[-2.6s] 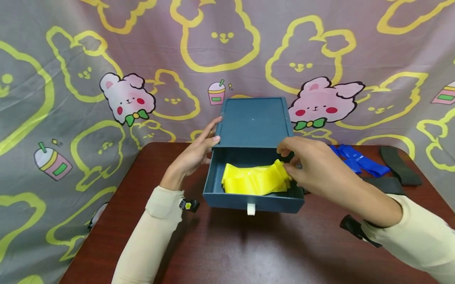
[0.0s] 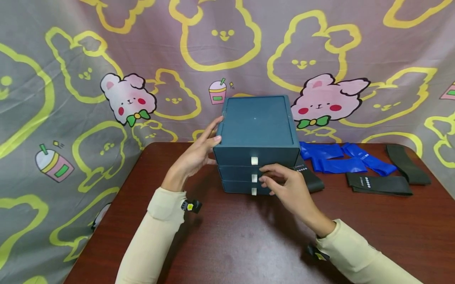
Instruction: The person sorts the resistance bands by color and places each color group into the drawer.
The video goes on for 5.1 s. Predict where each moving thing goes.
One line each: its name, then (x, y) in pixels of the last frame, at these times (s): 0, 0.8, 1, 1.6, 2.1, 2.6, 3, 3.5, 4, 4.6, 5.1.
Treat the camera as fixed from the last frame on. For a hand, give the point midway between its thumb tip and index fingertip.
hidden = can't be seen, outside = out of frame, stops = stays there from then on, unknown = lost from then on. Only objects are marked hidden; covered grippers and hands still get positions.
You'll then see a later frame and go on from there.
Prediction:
teal drawer with white tab: (255, 174) (255, 180) (255, 184) (256, 197) stops
black resistance band: (309, 177) (309, 177) (309, 177) (309, 177) (309, 177) (309, 177) (309, 177) (307, 177) (308, 177) (313, 177) (325, 182)
right hand: (261, 175) (253, 185) (252, 196) (252, 221) (261, 221) (311, 189) (318, 181) (313, 180) (312, 182) (320, 182) (331, 177)

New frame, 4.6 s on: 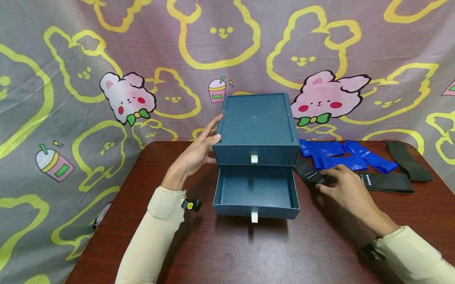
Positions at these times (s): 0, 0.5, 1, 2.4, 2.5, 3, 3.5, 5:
black resistance band: (313, 174) (325, 180) (329, 174) (229, 181) (229, 183) (228, 185) (245, 191) (252, 195)
right hand: (321, 180) (331, 175) (339, 166) (226, 173) (223, 175) (224, 177) (257, 192) (373, 174)

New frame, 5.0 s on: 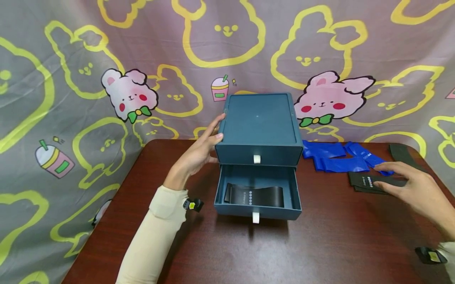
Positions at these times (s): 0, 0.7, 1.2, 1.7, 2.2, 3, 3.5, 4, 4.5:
black resistance band: (377, 183) (381, 183) (376, 184) (374, 183) (370, 177) (350, 161) (288, 169) (243, 181) (234, 180)
right hand: (376, 176) (394, 184) (400, 191) (398, 190) (387, 173) (366, 158) (297, 167) (243, 176) (226, 176)

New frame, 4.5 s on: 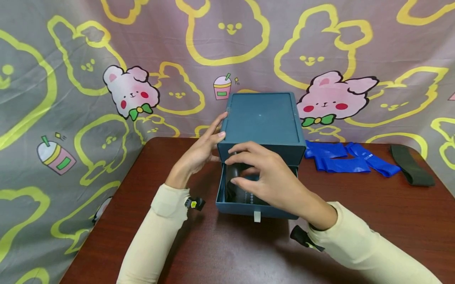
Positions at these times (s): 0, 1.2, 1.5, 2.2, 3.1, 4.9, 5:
black resistance band: (237, 179) (255, 192) stops
black resistance band: (411, 165) (411, 165) (411, 165) (411, 165) (410, 163) hidden (408, 147)
right hand: (229, 175) (274, 191) (289, 188) (352, 162) (412, 167) unknown

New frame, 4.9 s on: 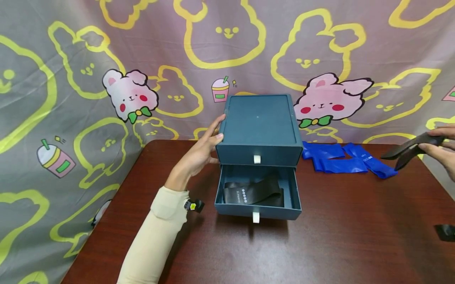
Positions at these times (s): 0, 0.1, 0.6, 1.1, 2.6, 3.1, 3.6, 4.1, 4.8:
teal drawer with white tab: (257, 197) (257, 197) (257, 197) (257, 197) (257, 197) (257, 197) (257, 197) (257, 197) (257, 180)
black resistance band: hidden (402, 147) (358, 149) (290, 169) (248, 189) (253, 192) (253, 192) (253, 192) hidden

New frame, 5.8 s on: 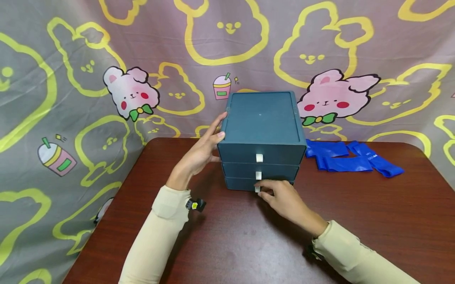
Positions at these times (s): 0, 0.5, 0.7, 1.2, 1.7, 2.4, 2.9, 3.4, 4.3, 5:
teal drawer with white tab: (258, 185) (259, 187) (258, 193) (258, 205) stops
blue resistance band: (378, 159) (378, 159) (378, 159) (378, 159) (378, 159) (378, 159) (378, 159) (375, 160) (377, 159) (392, 151)
right hand: (256, 190) (255, 197) (254, 207) (253, 232) (262, 232) (333, 173) (381, 159) (399, 166) (397, 165) (402, 139)

